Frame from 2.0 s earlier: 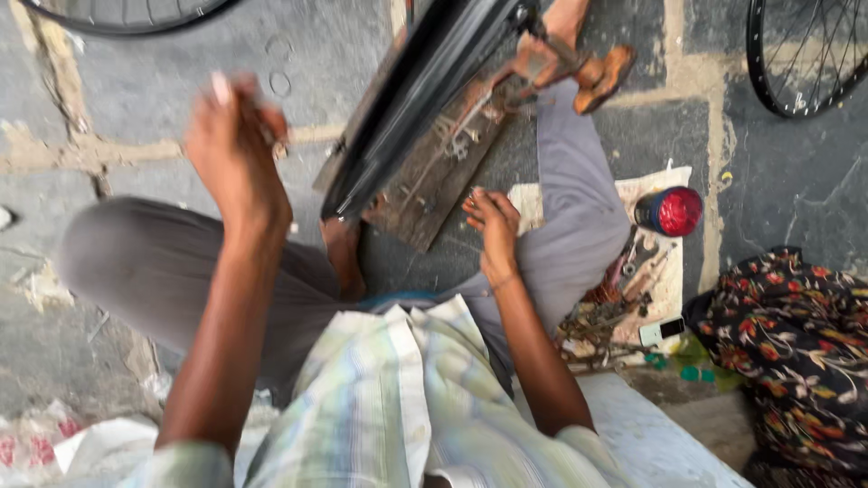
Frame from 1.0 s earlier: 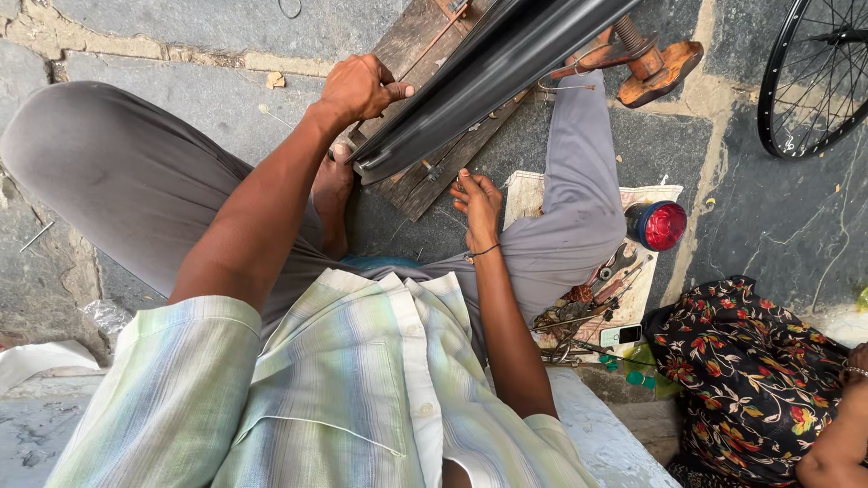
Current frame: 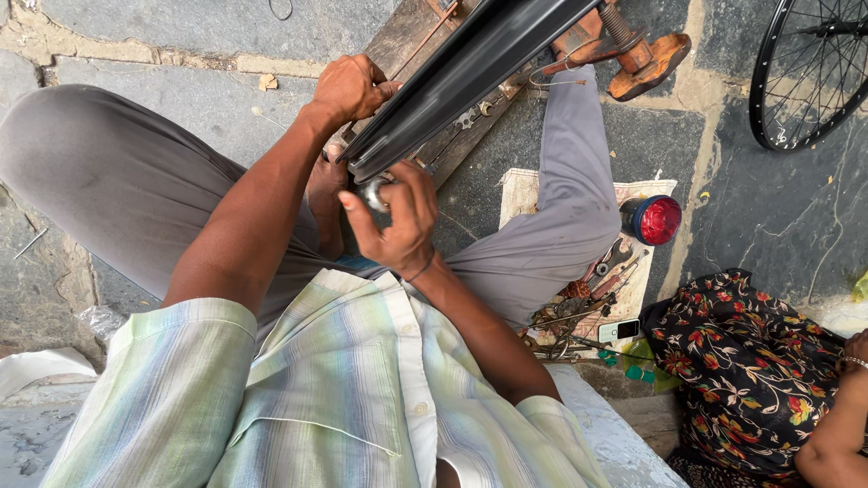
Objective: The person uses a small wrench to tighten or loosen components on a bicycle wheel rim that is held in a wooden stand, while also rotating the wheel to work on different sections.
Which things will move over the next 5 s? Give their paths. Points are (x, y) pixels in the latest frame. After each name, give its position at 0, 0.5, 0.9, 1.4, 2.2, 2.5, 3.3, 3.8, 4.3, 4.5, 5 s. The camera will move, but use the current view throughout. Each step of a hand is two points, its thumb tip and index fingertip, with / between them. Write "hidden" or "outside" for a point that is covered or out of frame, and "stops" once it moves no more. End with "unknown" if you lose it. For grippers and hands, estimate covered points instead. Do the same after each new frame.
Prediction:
black bicycle wheel on truing axle: (454, 79) (451, 76) (447, 78) (442, 83) (442, 76) (455, 74) (490, 13) (588, 3) (597, 29) (596, 29) (616, 20)
round silver spoke wrench: (374, 192) (368, 194) (368, 189) (381, 214) (368, 186) (372, 199) (416, 134) (450, 141) (491, 132) (487, 127) (484, 126)
left hand: (402, 88)/(383, 89) (397, 88)/(380, 90) (397, 85)/(379, 89) (383, 83)/(375, 84) (385, 86)/(376, 89) (383, 87)/(374, 87) (288, 68)/(336, 72) (430, 145)/(415, 115) (453, 133)/(435, 108) (453, 127)/(432, 111) (475, 101)/(454, 96)
right hand: (356, 190)/(384, 193) (346, 173)/(373, 191) (349, 168)/(374, 188) (343, 184)/(384, 214) (360, 169)/(373, 162) (357, 184)/(380, 193) (411, 152)/(422, 108) (446, 119)/(463, 102) (477, 168)/(504, 92) (455, 163)/(485, 97) (468, 127)/(509, 120)

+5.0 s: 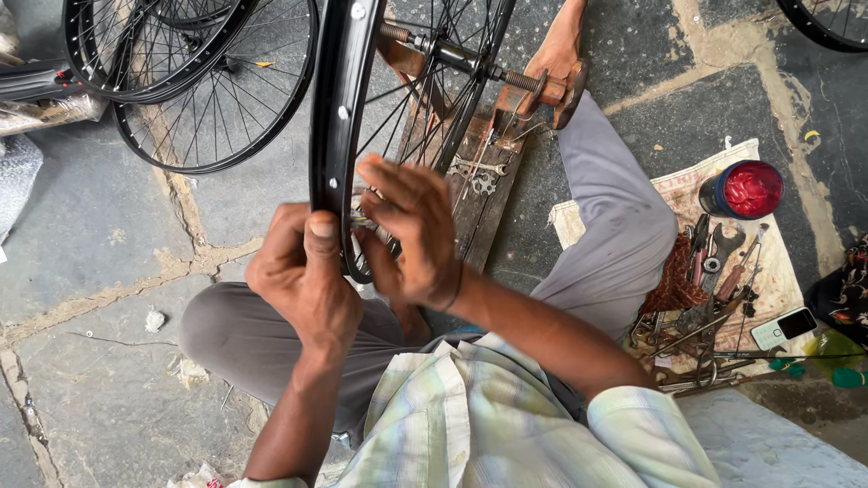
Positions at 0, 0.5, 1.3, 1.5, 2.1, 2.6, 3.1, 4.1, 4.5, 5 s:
black bicycle wheel on truing axle: (401, 108) (382, 124) (417, 165) (432, 161) (437, 158) (430, 161) (378, 177) (391, 172) (387, 171) (367, 152)
round silver spoke wrench: (361, 217) (364, 162) (471, 255) (473, 241) (470, 241) (456, 241) (369, 280) (363, 291) (400, 256) (366, 244)
left hand: (320, 215)/(332, 209) (174, 183)/(249, 139) (373, 212)/(372, 214) (385, 203)/(373, 210) (385, 197)/(372, 209) (383, 199)/(371, 210) (374, 197)/(366, 209) (380, 198)/(369, 213) (379, 199)/(370, 211) (239, 196)/(291, 182)
right hand: (359, 221)/(366, 208) (383, 169)/(381, 162) (463, 256)/(472, 261) (468, 242)/(473, 252) (465, 240)/(468, 248) (449, 243)/(457, 253) (352, 290)/(372, 284) (349, 280)/(356, 279) (388, 266)/(400, 268) (368, 253)/(357, 224)

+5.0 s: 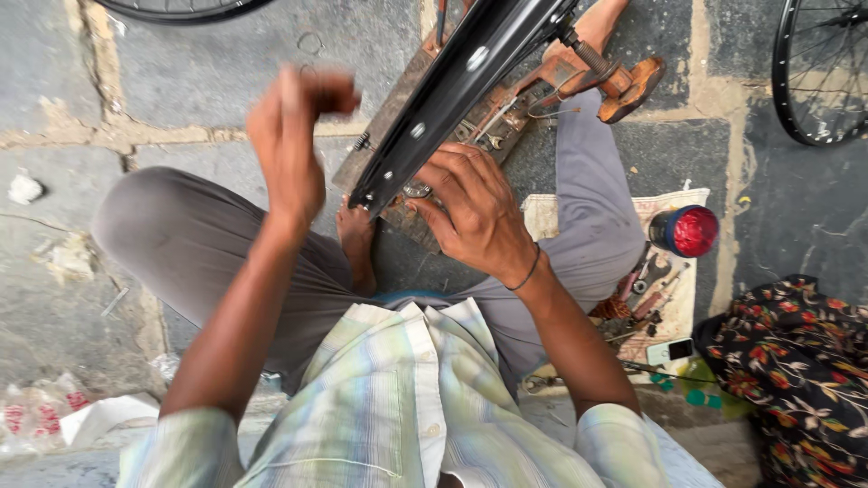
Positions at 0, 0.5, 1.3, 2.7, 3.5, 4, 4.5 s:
black bicycle wheel on truing axle: (454, 92) (504, 57) (535, 74) (564, 77) (559, 74) (514, 125) (400, 119)
round silver spoke wrench: (416, 192) (439, 188) (452, 174) (485, 146) (473, 130) (575, 31) (458, 194)
left hand: (294, 90)/(344, 94) (401, 200)/(396, 170) (423, 179)/(412, 158) (450, 154)/(442, 119) (446, 141)/(441, 132) (517, 21)/(497, 24) (268, 166)/(305, 168)
right hand: (412, 203)/(417, 168) (439, 212)/(431, 164) (442, 159)/(458, 145) (482, 146)/(516, 132) (452, 143)/(481, 104) (565, 64)/(566, 43) (445, 187)/(461, 205)

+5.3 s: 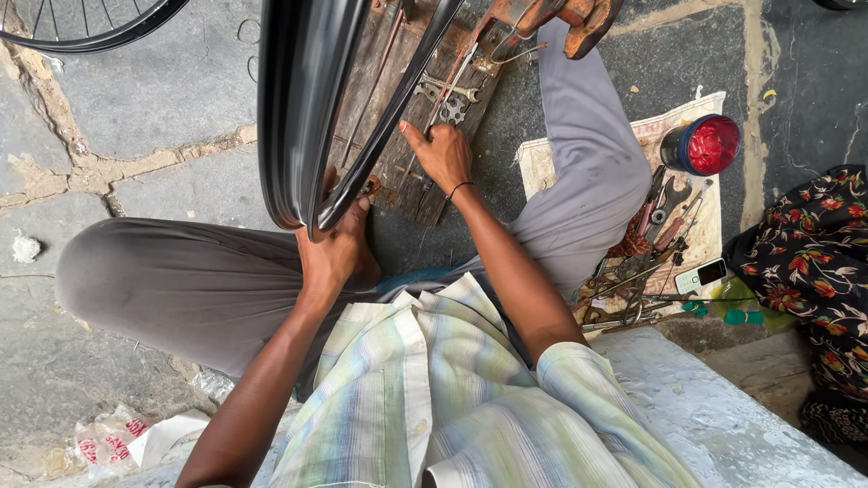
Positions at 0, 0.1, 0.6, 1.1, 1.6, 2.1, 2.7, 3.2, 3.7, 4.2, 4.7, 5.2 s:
black bicycle wheel on truing axle: (346, 95) (347, 95) (351, 95) (355, 96) (356, 94) (357, 96) (348, 89) (417, 39) (448, 27) (405, 64) (405, 63) (378, 73)
round silver spoke wrench: hidden hidden hidden hidden hidden hidden (376, 186) (351, 203) (391, 220) (486, 134) (440, 183) (440, 183)
flat multi-hole spanner: (453, 110) (453, 110) (453, 110) (453, 110) (453, 110) (453, 110) (453, 110) (453, 110) (453, 110) (453, 110) (453, 110) (461, 131)
small open-ended spanner: (452, 88) (452, 88) (452, 88) (452, 88) (452, 88) (452, 88) (452, 88) (452, 88) (452, 88) (452, 88) (452, 88) (470, 107)
left hand: (358, 199)/(333, 170) (358, 199)/(335, 172) (356, 204)/(341, 179) (243, 234)/(209, 179) (343, 217)/(304, 192) (358, 207)/(344, 179) (342, 232)/(311, 201) (365, 202)/(305, 131) (380, 194)/(333, 98) (351, 222)/(325, 203) (356, 226)/(344, 202) (369, 214)/(355, 193)
right hand: (401, 128)/(433, 156) (402, 128)/(434, 157) (405, 131)/(434, 155) (405, 128)/(436, 155) (407, 128)/(438, 153) (405, 131)/(440, 156) (381, 188)/(388, 166) (349, 171)/(311, 103) (348, 178)/(378, 110) (480, 130)/(488, 131) (462, 120)/(474, 107) (453, 143)/(469, 135)

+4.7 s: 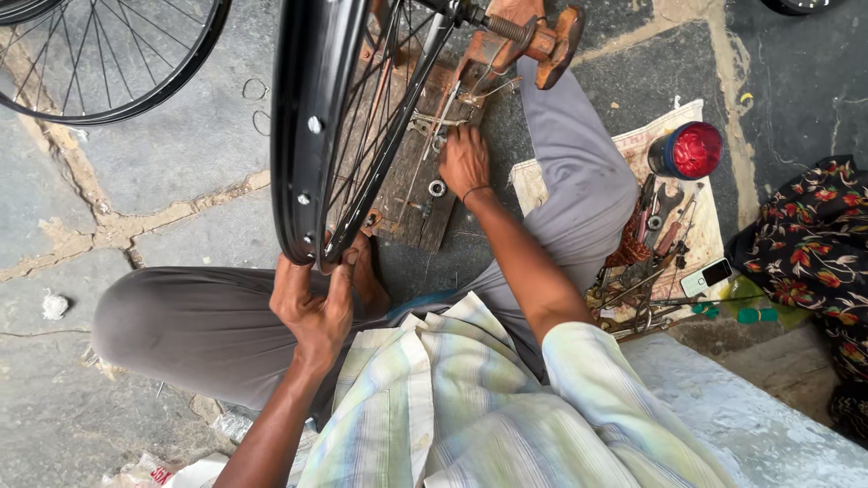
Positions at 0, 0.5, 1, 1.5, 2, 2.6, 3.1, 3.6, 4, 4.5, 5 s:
black bicycle wheel on truing axle: (355, 115) (339, 122) (327, 109) (327, 109) (327, 109) (327, 109) (327, 109) (351, 110) (359, 110) (359, 110) (343, 108)
flat multi-hole spanner: (438, 141) (434, 159) (415, 284) (324, 194) (190, 63) (248, 30) hidden hidden hidden hidden hidden
small open-ended spanner: (438, 121) (434, 140) (402, 249) (385, 257) (412, 249) (417, 235) (424, 233) (424, 238) (425, 232) (422, 231) outside
left hand: (342, 258)/(328, 237) (354, 245)/(340, 227) (417, 237)/(437, 237) (149, 311)/(124, 275) (327, 72)/(330, 55) (314, 52)/(310, 53) (345, 46)/(316, 56) unknown
right hand: (439, 147)/(449, 134) (433, 170)/(448, 161) (470, 255)/(462, 259) (471, 203)/(460, 202) (449, 243)/(445, 240) (439, 241)/(436, 247) (437, 240)/(434, 248) (434, 242)/(434, 253) (434, 238)/(433, 249) (432, 235)/(430, 244) outside

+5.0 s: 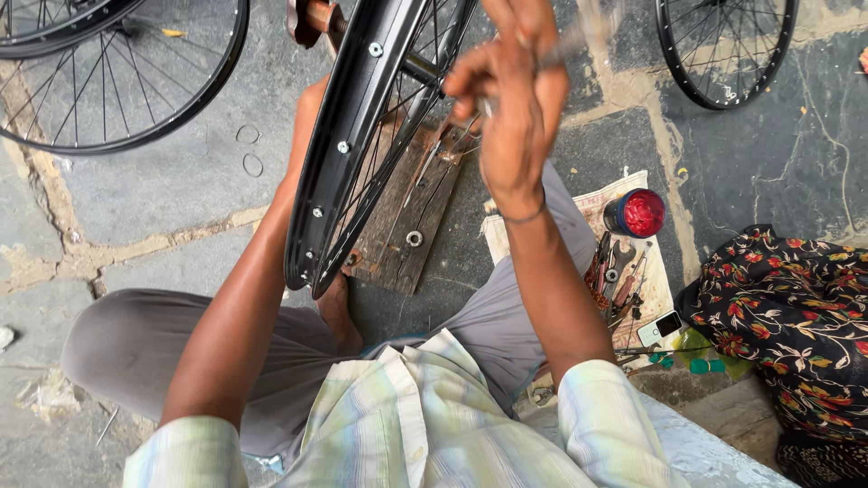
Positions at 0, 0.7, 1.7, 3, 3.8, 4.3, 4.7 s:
black bicycle wheel on truing axle: (373, 129) (389, 127) (371, 131) (342, 155) (340, 163) (322, 174) (325, 176)
round silver spoke wrench: (414, 239) (414, 239) (414, 239) (414, 239) (387, 206) (378, 198) (379, 197)
small open-ended spanner: (567, 43) (421, 236) (441, 247) (401, 176) stops
left hand: (366, 92)/(370, 103) (337, 73)/(349, 77) (374, 38)/(361, 52) (289, 150)/(294, 171) (215, 112)/(235, 116) (321, 260)/(323, 252) (347, 255)/(326, 235)
right hand: (526, 51)/(467, 40) (429, 241)/(426, 228) (441, 242)/(432, 247) (430, 218)/(421, 209) (387, 217)/(391, 205) (376, 211)/(379, 199) (377, 211)/(379, 199)

